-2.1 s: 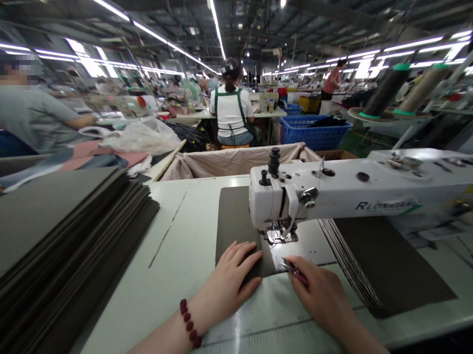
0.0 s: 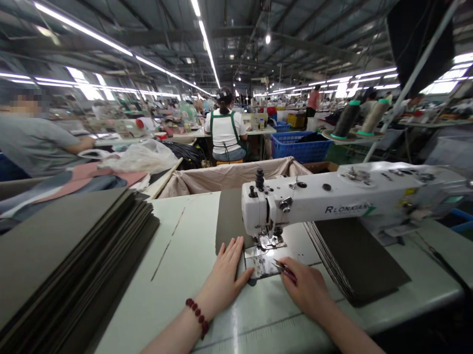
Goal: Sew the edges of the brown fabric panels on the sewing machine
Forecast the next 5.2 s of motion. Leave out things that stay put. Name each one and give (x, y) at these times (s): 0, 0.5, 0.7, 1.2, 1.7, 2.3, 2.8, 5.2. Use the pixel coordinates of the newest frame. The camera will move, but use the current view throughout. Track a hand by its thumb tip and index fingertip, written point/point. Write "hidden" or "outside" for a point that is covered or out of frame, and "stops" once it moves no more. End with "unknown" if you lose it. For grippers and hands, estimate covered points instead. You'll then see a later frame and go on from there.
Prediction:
purple thread snips: (285, 270) (292, 271) (299, 268) outside outside outside outside hidden
brown fabric panel: (232, 220) (178, 310) (191, 331) (193, 339) (192, 336) (192, 336) (194, 336) (34, 260)
left hand: (250, 267)/(245, 239) (190, 317)/(211, 286) (193, 353)/(226, 324) outside outside outside outside outside
right hand: (288, 274)/(280, 268) (290, 272)/(285, 268) (293, 271)/(291, 271) outside outside outside outside unknown

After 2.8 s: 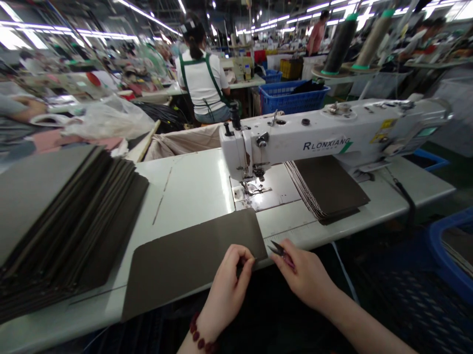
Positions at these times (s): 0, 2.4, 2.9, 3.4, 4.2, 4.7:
purple thread snips: (283, 255) hidden (347, 245) hidden hidden hidden
brown fabric panel: (196, 258) (16, 215) (26, 197) stops
brown fabric panel: (329, 184) (329, 184) (325, 195) (239, 251) (234, 235) (235, 232)
left hand: (251, 260)/(251, 265) outside (142, 276)/(146, 267) (243, 255)/(256, 235) (243, 227)/(245, 205) (243, 227)/(246, 203)

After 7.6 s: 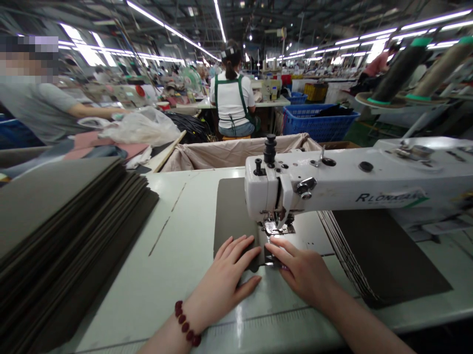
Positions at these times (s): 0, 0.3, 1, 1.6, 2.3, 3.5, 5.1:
purple thread snips: (284, 266) (284, 267) (284, 266) (285, 266) (285, 266) (345, 333) outside
brown fabric panel: (238, 220) (237, 211) (236, 202) (235, 201) (233, 204) (198, 350) outside
left hand: (257, 278)/(263, 251) (255, 273)/(260, 248) (257, 267)/(258, 236) (257, 267)/(257, 235) (233, 242)/(233, 227) (245, 347)/(252, 317) unknown
right hand: (286, 265)/(267, 246) (286, 265)/(267, 245) (287, 266)/(268, 246) (287, 266)/(268, 246) (286, 267)/(269, 248) (331, 330)/(329, 324) outside

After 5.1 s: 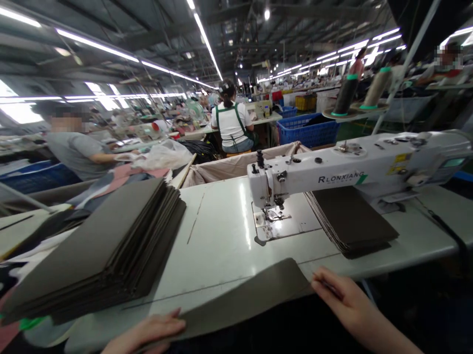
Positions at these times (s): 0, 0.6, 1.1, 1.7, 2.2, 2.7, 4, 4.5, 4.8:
purple thread snips: (330, 287) (363, 257) (367, 249) (312, 241) (280, 237) stops
brown fabric panel: (236, 305) (151, 239) (116, 212) stops
brown fabric panel: (352, 214) (352, 214) (350, 218) (258, 271) (250, 262) (257, 257) (256, 256) (254, 251) (253, 246)
right hand: (313, 285)/(318, 297) (342, 258)/(333, 240) (364, 250)/(351, 231) (268, 270)/(257, 268) (282, 238)/(268, 225) stops

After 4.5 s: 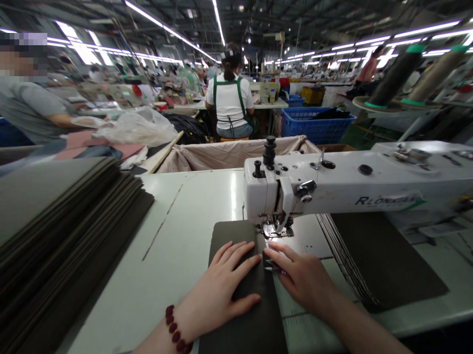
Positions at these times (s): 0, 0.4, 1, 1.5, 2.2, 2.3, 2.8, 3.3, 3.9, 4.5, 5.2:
purple thread snips: (283, 272) (283, 271) (283, 271) (283, 271) (284, 271) (284, 271) (283, 272) (284, 271) (284, 272) (285, 272) (339, 300)
brown fabric panel: (240, 281) (240, 272) (240, 258) (240, 238) (235, 212) (234, 209) (234, 207) (234, 204) (234, 205) (201, 262) outside
right hand: (283, 271)/(266, 251) (284, 271)/(266, 251) (284, 271)/(266, 251) (284, 271)/(267, 251) (284, 272)/(266, 251) (284, 272)/(266, 250) (285, 272)/(266, 251) (286, 271)/(267, 251) (285, 272)/(267, 251) (287, 274)/(271, 255) (331, 304)/(322, 286)

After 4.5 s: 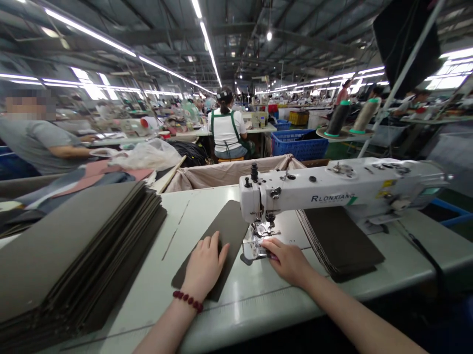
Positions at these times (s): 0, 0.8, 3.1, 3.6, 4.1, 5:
purple thread snips: (273, 257) (305, 265) hidden (355, 277) (319, 268) (273, 257)
brown fabric panel: (213, 248) (219, 315) (40, 240) (119, 206) stops
brown fabric panel: (341, 236) (341, 236) (341, 236) (340, 234) (271, 293) (236, 286)
left hand: (227, 247)/(222, 235) (256, 317)/(261, 297) (66, 252)/(72, 250) (182, 284)/(187, 250) (279, 322)/(292, 288) (247, 282)/(251, 251)
right hand: (274, 259)/(262, 245) (299, 266)/(295, 259) unknown

